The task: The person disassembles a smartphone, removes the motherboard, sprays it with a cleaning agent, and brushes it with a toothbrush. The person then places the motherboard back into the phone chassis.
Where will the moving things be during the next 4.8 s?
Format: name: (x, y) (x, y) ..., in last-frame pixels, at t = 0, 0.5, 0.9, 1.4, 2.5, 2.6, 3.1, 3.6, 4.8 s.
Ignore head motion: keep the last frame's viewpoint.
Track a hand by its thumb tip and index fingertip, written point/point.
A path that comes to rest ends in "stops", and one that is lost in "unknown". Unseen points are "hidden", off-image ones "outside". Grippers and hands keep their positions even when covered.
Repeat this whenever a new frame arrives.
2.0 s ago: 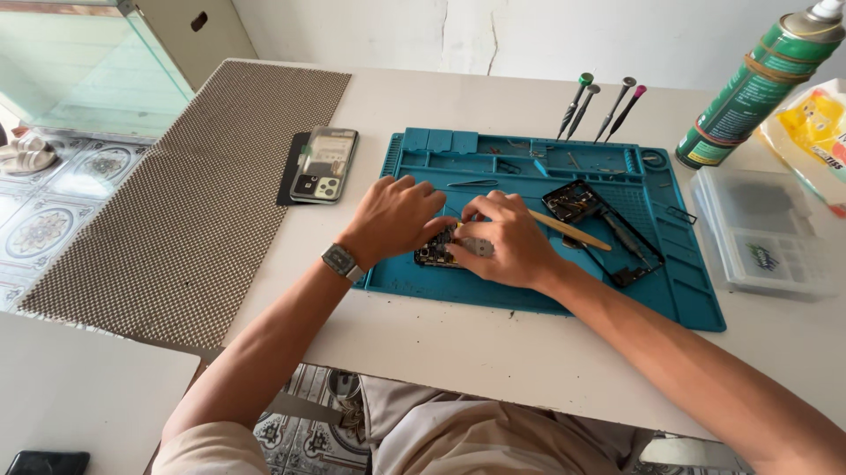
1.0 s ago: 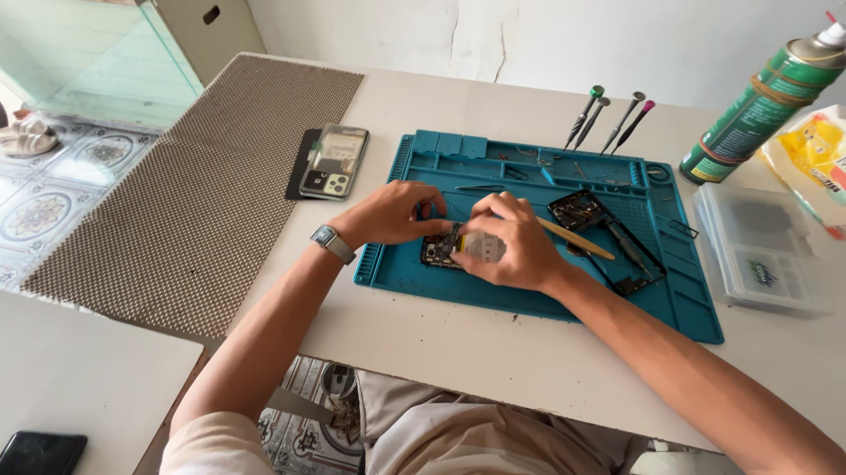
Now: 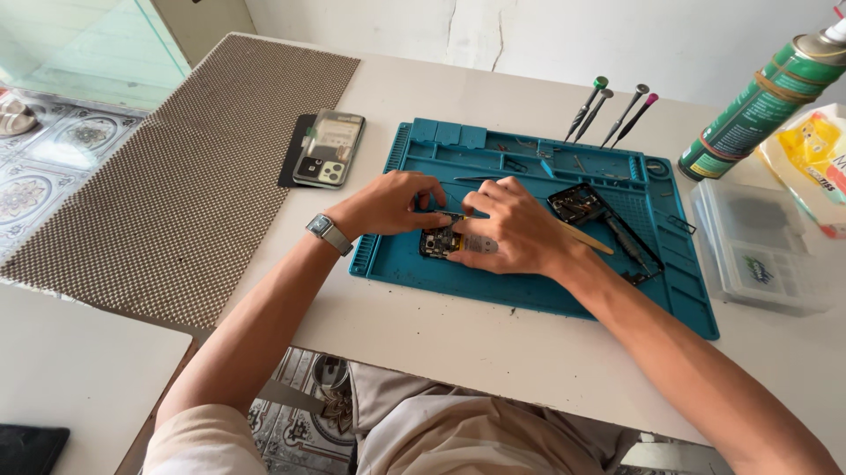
left hand: (447, 222)/(436, 208) (447, 222)/(438, 208) (447, 224)/(436, 208) (448, 221)/(436, 204) (433, 250)/(433, 211) (433, 250)/(433, 212) (437, 250)/(434, 212) (439, 248)/(437, 212) (450, 226)/(434, 207)

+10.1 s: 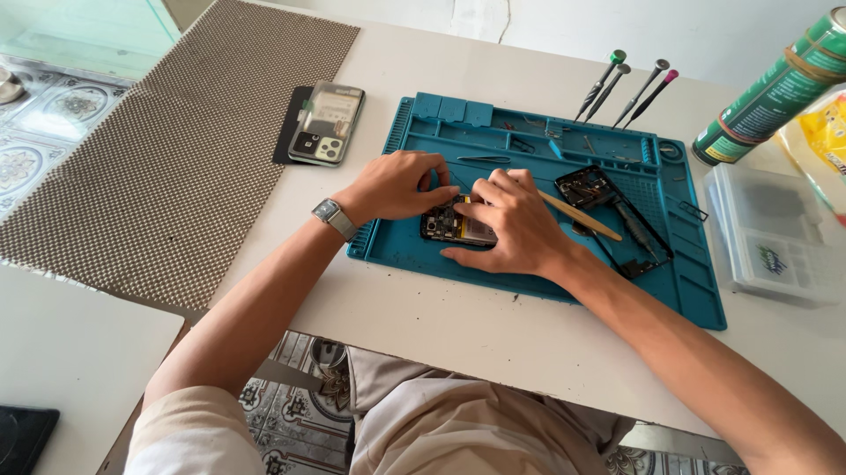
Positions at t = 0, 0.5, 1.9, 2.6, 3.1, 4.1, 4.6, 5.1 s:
left hand: (454, 194)/(436, 189) (456, 198)/(437, 188) (454, 187)/(435, 184) (451, 197)/(440, 187) (444, 220)/(448, 189) (445, 191)/(446, 182) (441, 178)/(437, 178) (434, 170)/(434, 161)
right hand: (447, 260)/(465, 211) (452, 258)/(466, 216) (448, 258)/(462, 211) (454, 258)/(465, 229) (459, 262)/(462, 237) (449, 250)/(459, 199) (447, 249)/(458, 199) (448, 246)/(470, 176)

